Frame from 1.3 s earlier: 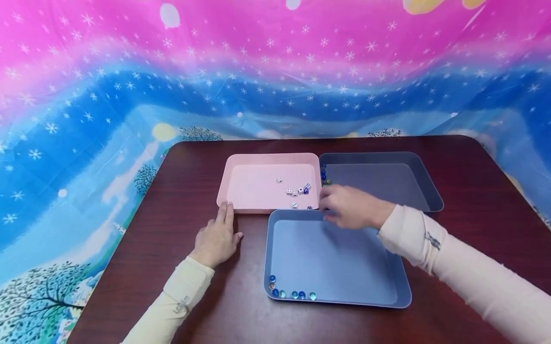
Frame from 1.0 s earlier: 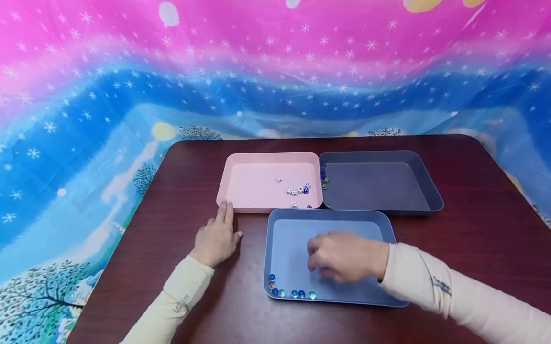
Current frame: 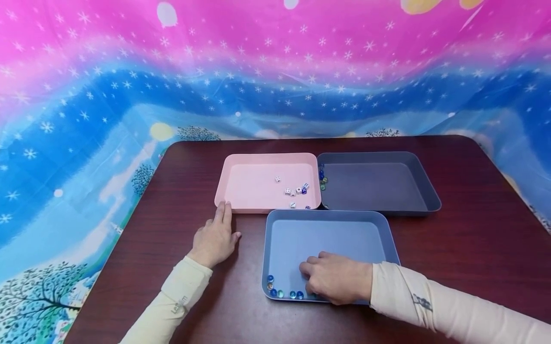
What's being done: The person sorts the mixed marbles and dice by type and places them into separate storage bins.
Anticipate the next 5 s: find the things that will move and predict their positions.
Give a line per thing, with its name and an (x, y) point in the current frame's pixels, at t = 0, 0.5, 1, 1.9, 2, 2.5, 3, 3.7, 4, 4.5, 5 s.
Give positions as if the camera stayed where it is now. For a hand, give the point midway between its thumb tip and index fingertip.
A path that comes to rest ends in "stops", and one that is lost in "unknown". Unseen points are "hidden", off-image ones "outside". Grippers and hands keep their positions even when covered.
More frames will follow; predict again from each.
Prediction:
pale green glass marble: (326, 256) (340, 218) (353, 182) hidden hidden hidden hidden hidden hidden hidden hidden
dark blue glass marble: (300, 295) (300, 295) (300, 295) (300, 295) (300, 295) (300, 295) (301, 294) (330, 255) (343, 239) (354, 180) (342, 175)
right hand: (317, 297) (339, 255) (358, 187) (340, 188) (335, 194) (302, 278) (304, 298) (319, 281) (349, 241) (360, 182) (348, 175)

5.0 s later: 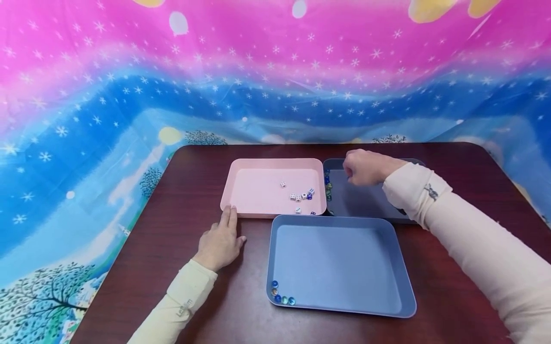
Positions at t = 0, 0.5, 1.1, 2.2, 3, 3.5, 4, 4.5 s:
light blue glass marble: (291, 301) (291, 301) (291, 301) hidden (362, 194) (349, 182) hidden hidden
right hand: (355, 180) (351, 195) (299, 278) (312, 290) (367, 196) (353, 183) (351, 197) (302, 252)

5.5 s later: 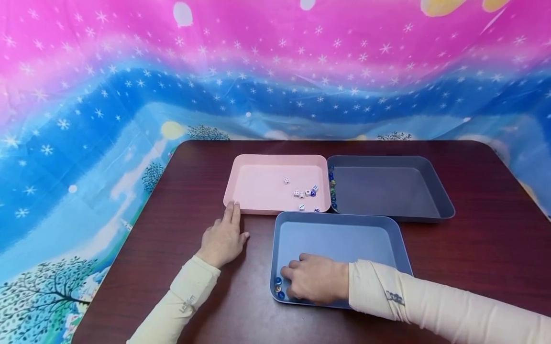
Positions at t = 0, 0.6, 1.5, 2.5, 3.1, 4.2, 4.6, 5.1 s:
blue glass marble: (278, 281) (278, 281) (278, 281) (278, 281) hidden (356, 196) (353, 190) hidden
right hand: (297, 298) (340, 264) (357, 189) (291, 273) (286, 280) (361, 203) (357, 191) (354, 205)

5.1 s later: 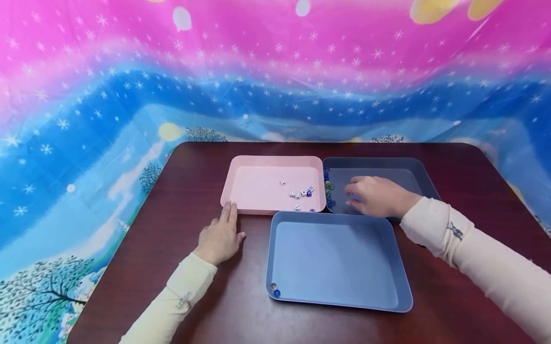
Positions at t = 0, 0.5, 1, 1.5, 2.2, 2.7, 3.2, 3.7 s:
blue glass marble: (276, 293) (276, 293) hidden hidden (351, 187) hidden hidden hidden
right hand: (350, 204) (291, 283) (283, 292) (302, 278) (354, 191) (344, 193) (284, 265) (283, 286)

